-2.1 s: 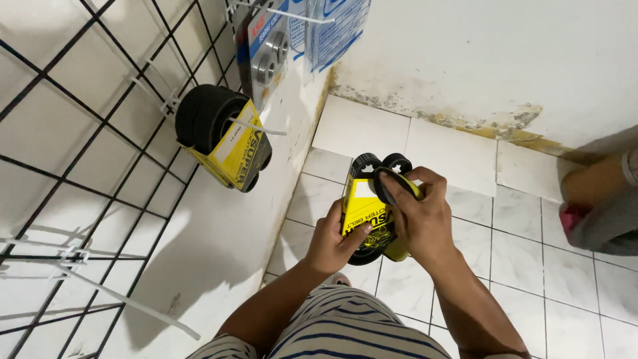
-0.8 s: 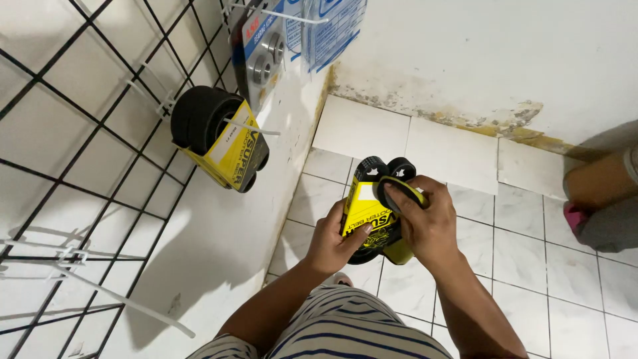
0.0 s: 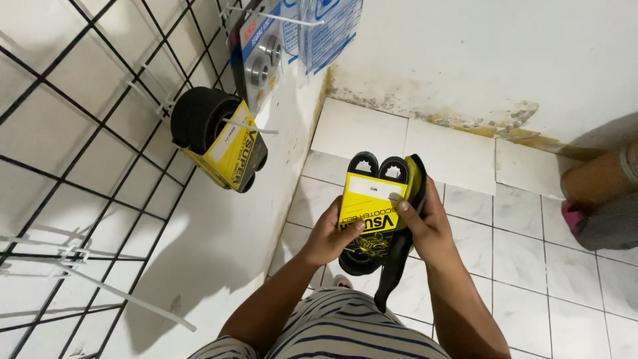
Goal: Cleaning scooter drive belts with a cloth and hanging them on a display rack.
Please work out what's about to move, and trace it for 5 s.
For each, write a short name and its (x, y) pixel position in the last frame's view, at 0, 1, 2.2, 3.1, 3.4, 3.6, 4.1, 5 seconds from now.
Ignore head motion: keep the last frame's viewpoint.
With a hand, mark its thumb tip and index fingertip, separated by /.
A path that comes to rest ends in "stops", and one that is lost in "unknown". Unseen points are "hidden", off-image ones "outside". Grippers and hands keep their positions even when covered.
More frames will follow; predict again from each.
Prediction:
black drive belt in yellow sleeve: (372, 209) (368, 210) (366, 213) (362, 216) (361, 215) (360, 214) (358, 209) (356, 208)
yellow and gray cloth: (404, 229) (388, 209) (393, 204) (381, 203) (385, 207) (383, 205) (381, 220) (383, 203)
left hand: (361, 227)/(364, 202) (355, 213)/(382, 191) (346, 211)/(375, 207) (344, 212)/(366, 216) (342, 215)/(362, 226) (341, 215)/(362, 224) (330, 213)/(360, 210) (328, 210)/(361, 208)
right hand: (399, 200)/(408, 167) (379, 209)/(374, 182) (376, 205)/(376, 178) (369, 209)/(365, 184) (366, 204)/(375, 172) (363, 203)/(369, 173) (369, 203)/(383, 166) (373, 201)/(381, 168)

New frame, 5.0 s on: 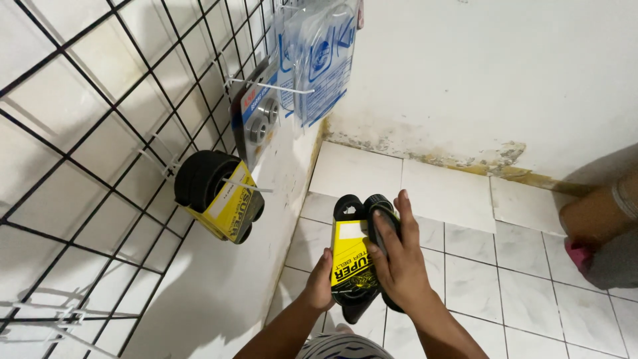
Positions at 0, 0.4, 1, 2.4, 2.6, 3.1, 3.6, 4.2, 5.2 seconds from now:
black drive belt in yellow sleeve: (355, 249) (351, 246) (356, 250) (361, 260) (362, 261) (363, 270) (365, 262) (362, 262) (361, 270)
yellow and gray cloth: (379, 244) (379, 234) (386, 232) (380, 248) (383, 258) (377, 262) (366, 283) (384, 270) (384, 281)
left hand: (328, 252)/(360, 249) (323, 249)/(356, 245) (326, 254)/(360, 256) (342, 268)/(365, 259) (348, 274)/(367, 252) (345, 274)/(369, 263) (352, 282)/(366, 253) (338, 275)/(365, 258) (336, 283)/(365, 261)
right hand: (370, 243)/(375, 212) (368, 247)/(368, 217) (371, 247)/(387, 207) (372, 261)/(367, 236) (365, 267)/(371, 236) (354, 264)/(365, 241) (369, 278)/(371, 247) (368, 265)/(372, 243) (377, 269)/(385, 240)

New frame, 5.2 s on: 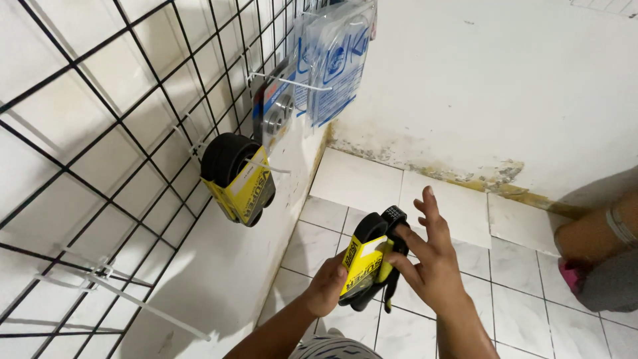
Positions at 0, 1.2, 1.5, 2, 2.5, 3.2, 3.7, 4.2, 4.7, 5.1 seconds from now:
black drive belt in yellow sleeve: (367, 258) (378, 266) (365, 261) (369, 263) (380, 267) (369, 262) (358, 222) (358, 217) (364, 219) (358, 238)
yellow and gray cloth: (389, 267) (414, 276) (387, 263) (385, 268) (397, 278) (388, 266) (361, 248) (358, 246) (363, 235) (371, 237)
left hand: (343, 268)/(371, 251) (348, 269)/(379, 268) (346, 275)/(368, 251) (354, 277)/(373, 250) (362, 279)/(382, 252) (348, 270)/(372, 257) (321, 237)/(352, 236) (323, 227)/(355, 230) (329, 227)/(354, 237) (335, 229)/(358, 242)
right hand: (383, 256)/(391, 228) (458, 244)/(441, 208) (393, 253)/(391, 222) (400, 240)/(402, 235) (421, 250)/(419, 223) (399, 233)/(397, 226) (336, 283)/(347, 244) (330, 280)/(332, 242) (333, 268)/(335, 230) (353, 258)/(355, 219)

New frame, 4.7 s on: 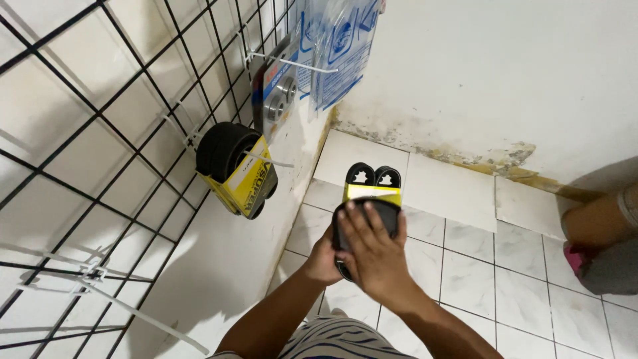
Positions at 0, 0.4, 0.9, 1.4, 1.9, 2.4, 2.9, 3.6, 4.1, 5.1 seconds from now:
black drive belt in yellow sleeve: (369, 204) (362, 224) (360, 234) (358, 240) (356, 213) (361, 220) (355, 207) (361, 205) (365, 212) (358, 197)
yellow and gray cloth: (367, 221) (375, 224) (381, 208) (379, 213) (365, 238) (379, 233) (376, 230) (369, 260) (381, 239) (362, 263)
left hand: (332, 212)/(358, 223) (338, 215)/(361, 228) (339, 227)/(367, 234) (341, 226)/(362, 240) (325, 210)/(357, 214) (331, 220)/(366, 214) (338, 225)/(351, 214) (348, 218)/(335, 193) (364, 233)/(345, 199) (356, 207)/(324, 176)
right hand: (335, 254)/(339, 216) (356, 245)/(360, 205) (356, 231)/(366, 189) (357, 229)/(359, 191) (360, 257)/(365, 220) (374, 243)/(394, 205) (366, 229)/(388, 195) (383, 227)/(382, 214) (391, 210)/(384, 198) (377, 238)/(367, 224)

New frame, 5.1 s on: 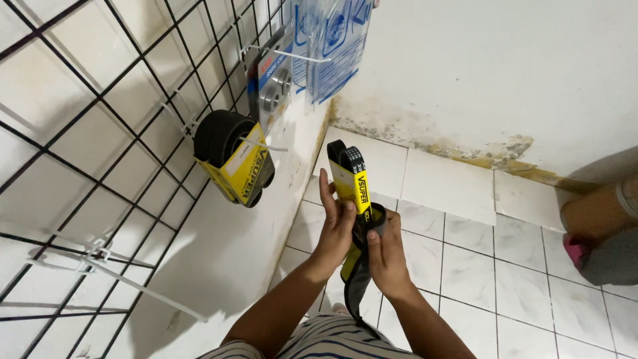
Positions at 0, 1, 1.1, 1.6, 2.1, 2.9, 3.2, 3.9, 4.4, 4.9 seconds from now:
black drive belt in yellow sleeve: (354, 189) (367, 189) (374, 193) (358, 213) (364, 191) (339, 189) (359, 190) (354, 197) (365, 182) (344, 193)
yellow and gray cloth: (360, 254) (374, 223) (379, 211) (372, 208) (366, 211) (356, 239) (362, 225) (366, 209) (367, 206) (363, 210)
left hand: (352, 199)/(320, 169) (347, 212)/(372, 215) (345, 213)/(371, 219) (336, 207)/(370, 209) (330, 200)/(360, 200) (304, 193)/(343, 175) (330, 205)/(360, 201) (324, 205)/(357, 195) (338, 213)/(363, 208) (315, 211)/(347, 206)
right hand: (374, 229)/(364, 216) (340, 246)/(345, 206) (347, 232)/(357, 191) (346, 232)/(371, 186) (335, 250)/(340, 211) (352, 265)/(350, 231) (334, 262)/(343, 221) (349, 237)/(370, 189) (332, 239)/(340, 190) (352, 223)/(375, 174)

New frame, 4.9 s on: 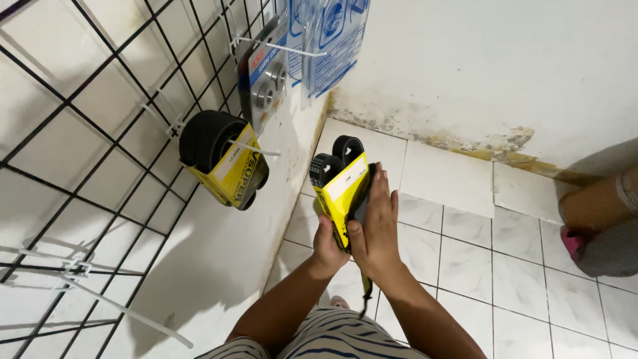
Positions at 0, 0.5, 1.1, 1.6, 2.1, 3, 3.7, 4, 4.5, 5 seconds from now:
black drive belt in yellow sleeve: (343, 192) (333, 183) (347, 185) (362, 183) (342, 187) (358, 195) (346, 199) (351, 192) (371, 193) (370, 194)
yellow and gray cloth: (363, 211) (352, 233) (352, 233) (360, 216) (355, 245) (366, 219) (361, 254) (359, 266) (370, 249) (377, 249)
left hand: (313, 211)/(346, 206) (304, 200)/(332, 183) (316, 200)/(356, 189) (321, 204)/(352, 197) (313, 200)/(341, 185) (330, 211)/(358, 212) (315, 217)/(345, 194) (317, 204)/(337, 182) (358, 208)/(343, 175) (358, 211)/(341, 178)
right hand: (352, 226)/(376, 174) (325, 269)/(330, 233) (332, 262)/(340, 224) (335, 239)/(340, 193) (351, 270)/(354, 236) (349, 249)/(356, 201) (368, 219)/(379, 177) (374, 224)/(366, 209) (388, 223)/(379, 212) (392, 206)/(387, 187)

